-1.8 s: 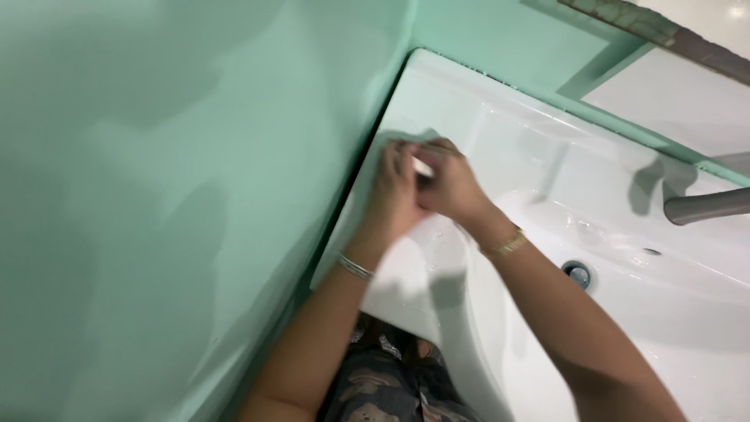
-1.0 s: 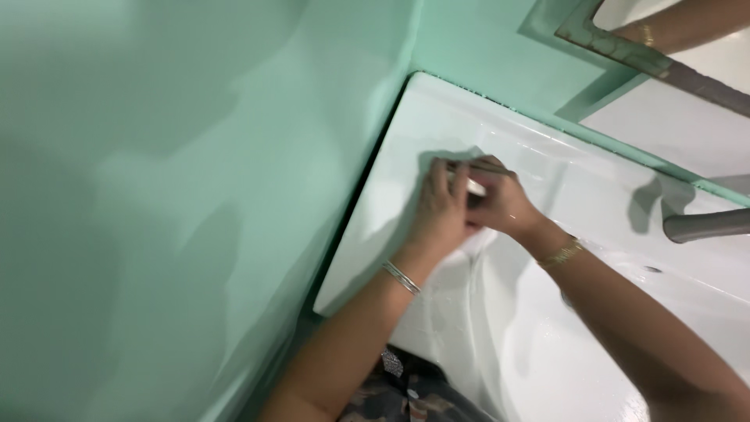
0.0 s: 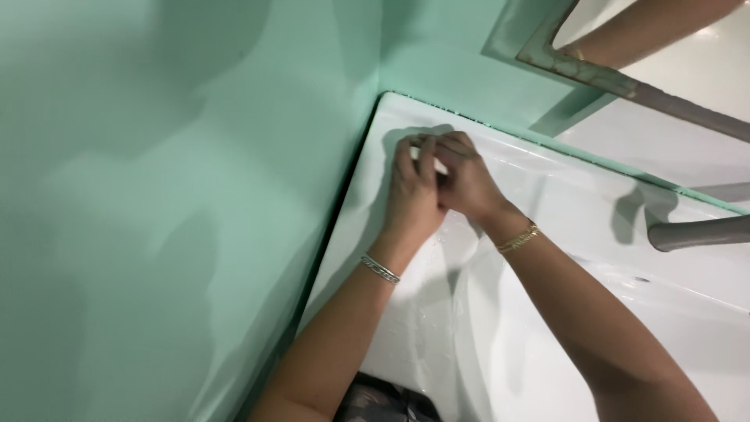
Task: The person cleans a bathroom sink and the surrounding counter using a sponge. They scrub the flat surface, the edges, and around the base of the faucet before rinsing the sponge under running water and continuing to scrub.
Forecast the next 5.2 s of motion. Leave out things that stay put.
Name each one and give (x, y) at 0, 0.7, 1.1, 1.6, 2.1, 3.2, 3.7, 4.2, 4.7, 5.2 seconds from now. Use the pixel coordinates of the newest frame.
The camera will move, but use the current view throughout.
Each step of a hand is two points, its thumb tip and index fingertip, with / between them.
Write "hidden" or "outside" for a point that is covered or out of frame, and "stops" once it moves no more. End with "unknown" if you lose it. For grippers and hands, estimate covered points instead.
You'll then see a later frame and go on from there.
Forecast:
white scrubbing sponge with handle: (434, 162) (481, 146) (418, 113) (571, 207) (487, 155) (582, 254) (632, 286) (642, 282) (583, 260) (584, 223)
left hand: (444, 193)/(426, 140) (484, 184)/(470, 124) (443, 164)/(408, 96) (559, 262)/(582, 187) (472, 221)/(464, 183) (523, 270)/(537, 238) stops
right hand: (426, 174)/(416, 145) (471, 159)/(470, 124) (411, 127)/(409, 100) (553, 215)/(562, 197) (472, 172)/(497, 143) (564, 260)/(594, 250) (611, 292)/(639, 287) (622, 283)/(641, 285) (564, 261)/(593, 252) (567, 219)/(601, 218)

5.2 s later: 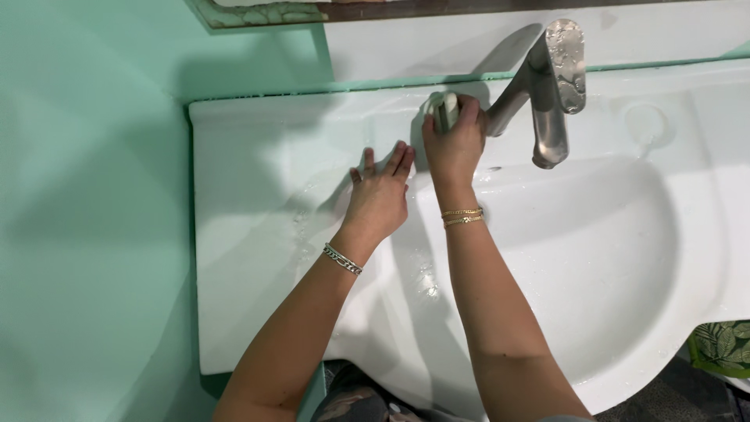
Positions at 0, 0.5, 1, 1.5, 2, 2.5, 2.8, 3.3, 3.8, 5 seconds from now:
white scrubbing sponge with handle: (445, 113) (404, 117) (349, 264) (325, 259) (324, 236) (376, 351) outside outside (615, 375) (591, 392)
left hand: (401, 189)/(407, 150) (352, 177)/(374, 153) (294, 181)/(313, 159) (279, 186)/(310, 159) (285, 198)/(315, 165) (309, 219)/(325, 184) (348, 269)/(347, 241) (396, 318)/(378, 284) (434, 362)/(409, 365) (418, 362)/(409, 358)
right hand: (429, 117)/(457, 99) (392, 130)/(415, 104) (346, 289)/(349, 253) (328, 285)/(315, 244) (324, 264)/(316, 221) (384, 383)/(362, 344) outside/(483, 410) outside/(407, 403) (584, 378)/(609, 353) (556, 404)/(580, 373)

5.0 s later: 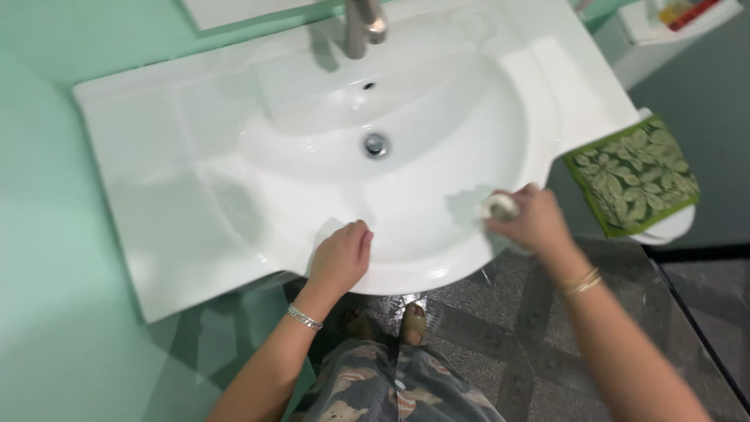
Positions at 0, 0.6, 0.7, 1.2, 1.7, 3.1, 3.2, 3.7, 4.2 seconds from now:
white scrubbing sponge with handle: (502, 209) (283, 156) (290, 141) (286, 152) (381, 217) (350, 94) (314, 108) (422, 76) (389, 99)
left hand: (371, 234)/(364, 237) (286, 210)/(266, 175) (286, 209)/(267, 175) (281, 209)/(265, 179) (288, 207)/(274, 181) (294, 205)/(287, 185) (294, 204)/(287, 185) (295, 201)/(289, 185) (292, 207)/(286, 192)
right hand: (481, 227)/(493, 202) (281, 172)/(274, 144) (281, 156)/(279, 121) (286, 162)/(272, 135) (381, 232)/(365, 211) (342, 103)/(341, 79) (330, 117)/(306, 102) (401, 84)/(436, 60) (389, 112)/(392, 78)

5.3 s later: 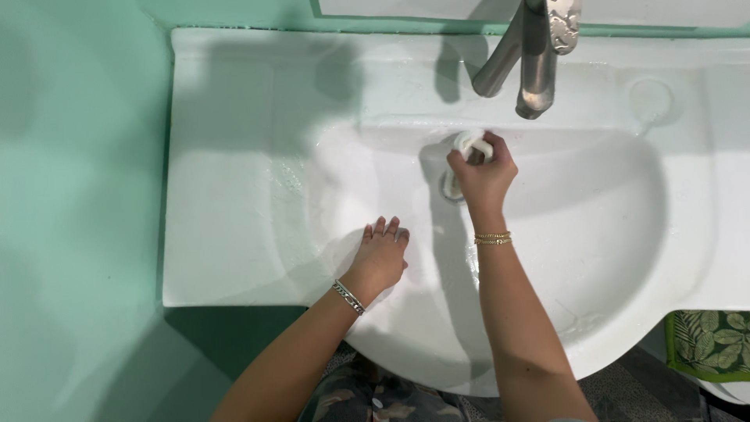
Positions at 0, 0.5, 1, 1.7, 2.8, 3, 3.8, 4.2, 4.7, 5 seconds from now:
white scrubbing sponge with handle: (472, 150) (460, 156) (460, 153) (474, 176) (469, 155) (444, 164) (465, 250) (380, 225) (481, 189) (482, 209)
left hand: (403, 263)/(403, 231) (401, 268)/(403, 236) (402, 267)/(404, 234) (400, 269)/(401, 236) (400, 269)/(404, 236) (399, 269)/(403, 237) (354, 257)/(364, 246) (350, 241)/(346, 206) (386, 258)/(392, 228) (398, 259)/(406, 232)
right hand: (457, 151)/(481, 134) (445, 158)/(469, 143) (450, 147)/(469, 141) (457, 182)/(484, 160) (472, 137)/(488, 150) (471, 135)/(479, 151) (451, 267)/(471, 243) (367, 245)/(376, 216) (480, 202)/(495, 177) (472, 225)/(480, 207)

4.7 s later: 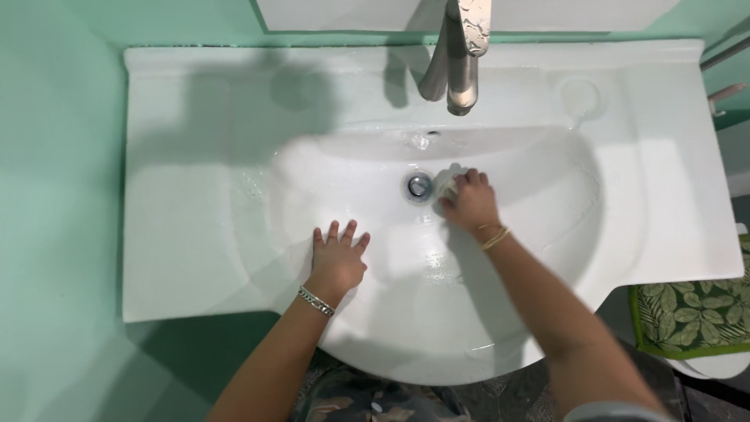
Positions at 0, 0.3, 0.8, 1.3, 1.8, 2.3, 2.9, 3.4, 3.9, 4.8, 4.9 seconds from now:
white scrubbing sponge with handle: (450, 191) (451, 210) (338, 225) (355, 203) (373, 72) (296, 36) (141, 21) outside (176, 106) (249, 43) (261, 57)
left hand: (362, 264)/(367, 234) (374, 264)/(380, 238) (311, 215)/(288, 177) (301, 197)/(277, 156) (312, 177)/(275, 123) (307, 175)/(276, 117) (284, 147)/(238, 100) (281, 146)/(236, 108) (303, 204)/(295, 174) (293, 203)/(283, 173) (288, 188)/(260, 153)
right hand: (450, 203)/(462, 179) (443, 226)/(449, 208) (330, 248)/(324, 214) (354, 216)/(355, 189) (357, 75)/(375, 57) (289, 53)/(285, 34) (141, 36)/(139, 19) (138, 2)/outside (170, 128)/(186, 107) (231, 49)/(257, 47) (246, 66)/(262, 48)

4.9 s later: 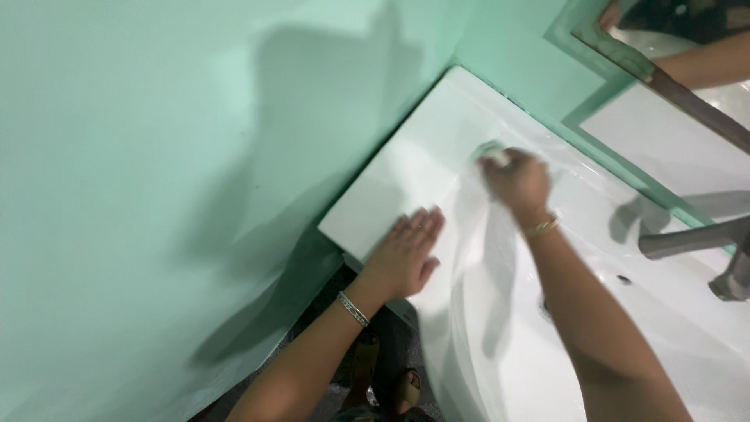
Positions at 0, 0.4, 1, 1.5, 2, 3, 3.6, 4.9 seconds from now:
white scrubbing sponge with handle: (496, 162) (493, 186) (689, 365) (670, 326) (625, 271) (747, 357) (721, 362) (729, 370)
left hand: (438, 260)/(441, 220) (451, 254)/(457, 215) (513, 287)/(527, 245) (554, 343)/(578, 305) (577, 356)/(602, 309) (616, 369)/(641, 319) (642, 390)/(674, 338) (641, 390)/(685, 347)
right hand: (483, 160)/(499, 156) (482, 184)/(499, 182) (676, 341)/(687, 362) (663, 316)/(673, 327) (604, 267)/(616, 256) (737, 357)/(744, 354) (713, 366)/(723, 359) (717, 375)/(721, 366)

